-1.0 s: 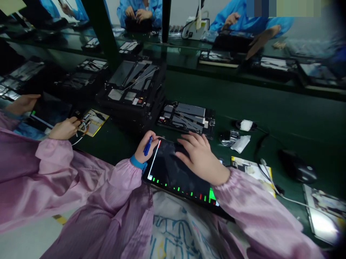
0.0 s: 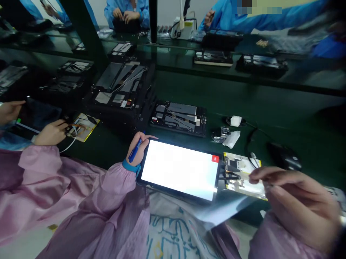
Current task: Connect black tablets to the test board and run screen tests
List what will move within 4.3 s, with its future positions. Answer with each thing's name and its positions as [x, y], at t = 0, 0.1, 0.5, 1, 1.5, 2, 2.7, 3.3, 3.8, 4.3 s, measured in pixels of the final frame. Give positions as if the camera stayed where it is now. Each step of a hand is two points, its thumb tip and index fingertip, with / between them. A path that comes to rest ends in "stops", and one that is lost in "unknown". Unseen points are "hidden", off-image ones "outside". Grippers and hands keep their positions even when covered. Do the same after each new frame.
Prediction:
black tablet with touchscreen: [180, 170] [180, 171] [180, 169] [178, 169] [177, 168] [177, 169] [180, 171] [179, 169] [181, 177] [182, 183]
clear protective film: hidden [232, 222] [185, 193] [200, 182] [247, 152] [233, 158] hidden hidden hidden hidden

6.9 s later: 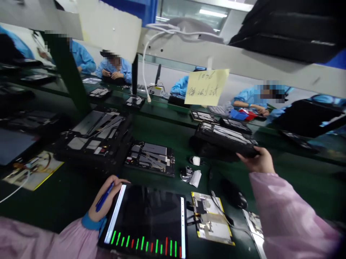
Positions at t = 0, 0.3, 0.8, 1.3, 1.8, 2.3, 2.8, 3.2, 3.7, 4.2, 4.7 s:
black tablet with touchscreen: [146, 222] [147, 227] [148, 225] [151, 222] [151, 223] [152, 217] [153, 217] [154, 216] [153, 217] [151, 216] [150, 221]
black tablet with exposed back: [224, 138] [184, 143] [157, 151] stops
blue pen: [105, 196] [106, 198] [109, 196] [110, 196] [107, 195] [108, 191] [109, 192] [111, 192] [113, 192] [110, 194] [109, 194]
white USB cable: [257, 242] [257, 242] [257, 242] [257, 242] [257, 242] [268, 239] [255, 241] [255, 239] [255, 237] [250, 236] [249, 242]
left hand: [123, 183]/[115, 187] [122, 184]/[116, 189] [124, 185]/[117, 190] [125, 187]/[119, 188] [126, 185]/[118, 185] [128, 181]/[120, 181] [130, 184]/[121, 181] [132, 182]/[121, 180] [133, 182]/[121, 181] [129, 182]/[119, 182] [128, 183]/[118, 184]
right hand: [259, 142]/[244, 146] [207, 150]/[205, 150] [180, 167]/[183, 158] outside/[145, 243] [160, 255]/[157, 236] [218, 197]/[219, 198] [207, 230]/[203, 232] [201, 224]/[200, 232] [198, 226]/[200, 240] [196, 227]/[197, 241] [192, 230]/[194, 245]

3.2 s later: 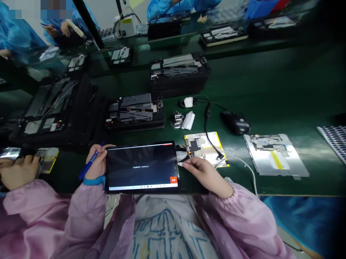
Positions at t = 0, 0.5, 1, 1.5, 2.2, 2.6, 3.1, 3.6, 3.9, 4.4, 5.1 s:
white USB cable: [235, 159] [236, 158] [231, 158] [230, 163] [226, 162] [231, 160] [234, 160] [262, 158] [261, 156] [239, 162] [237, 165]
black USB cable: [207, 129] [207, 129] [207, 129] [207, 129] [207, 129] [207, 129] [207, 129] [205, 131] [206, 130] [192, 138] [190, 138]
right hand: [183, 162]/[184, 168] [181, 164]/[186, 173] [179, 165]/[183, 175] [176, 169]/[182, 178] [178, 177]/[175, 172] [178, 177]/[175, 174] [178, 177]/[178, 168] [213, 156]/[217, 159] [209, 154]/[216, 156] [186, 163]/[191, 166] [178, 165]/[185, 166]

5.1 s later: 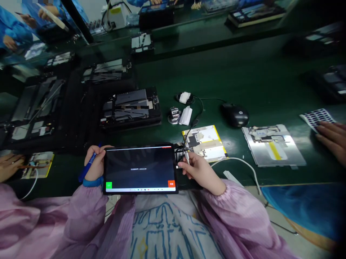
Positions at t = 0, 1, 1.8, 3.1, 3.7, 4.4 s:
black tablet with touchscreen: [140, 170] [140, 175] stops
blue pen: [88, 166] [90, 172] [92, 171] [96, 168] [88, 172] [91, 169]
white USB cable: [235, 159] [234, 157] hidden [237, 151] stops
black USB cable: [188, 134] [182, 138] hidden [182, 130] stops
left hand: [107, 151]/[97, 153] [103, 155]/[97, 159] [105, 156]/[99, 160] [107, 157]/[101, 160] [104, 156]/[97, 160] [105, 155]/[99, 158]
right hand: [177, 162]/[184, 164] [177, 173]/[182, 171] unknown

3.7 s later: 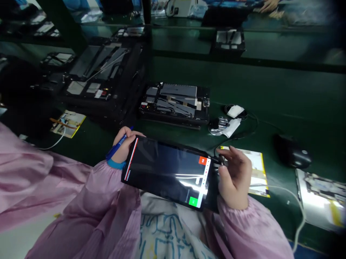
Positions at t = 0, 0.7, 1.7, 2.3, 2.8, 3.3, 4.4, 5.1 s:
right hand: [218, 165]/[230, 147] [226, 167]/[226, 145] [228, 165]/[223, 150] [203, 177]/[209, 158] [195, 200]/[199, 173] [232, 165]/[243, 151] [222, 173]/[226, 167] [230, 169]/[227, 169]

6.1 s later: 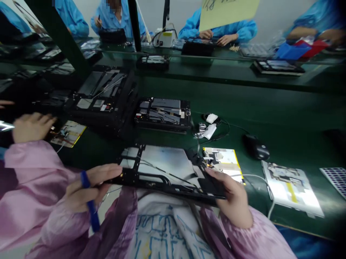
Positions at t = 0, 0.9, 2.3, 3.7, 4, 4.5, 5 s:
black tablet with touchscreen: [165, 173] [160, 168] [160, 163] [153, 166] [154, 161] [200, 82] [171, 93]
blue pen: [90, 201] [116, 187] [162, 175] [107, 159] [101, 159] [104, 154] [104, 154]
left hand: [111, 180]/[110, 188] [125, 175]/[121, 183] [177, 179]/[175, 180] [119, 148]/[118, 152] [103, 154]/[105, 158] [106, 151]/[109, 156] [110, 150]/[113, 154]
right hand: [212, 181]/[203, 174] [196, 177]/[189, 169] [201, 134]/[200, 138] [178, 176]/[184, 158] [184, 174]/[196, 151] [219, 85]/[229, 78] [183, 99]/[186, 98]

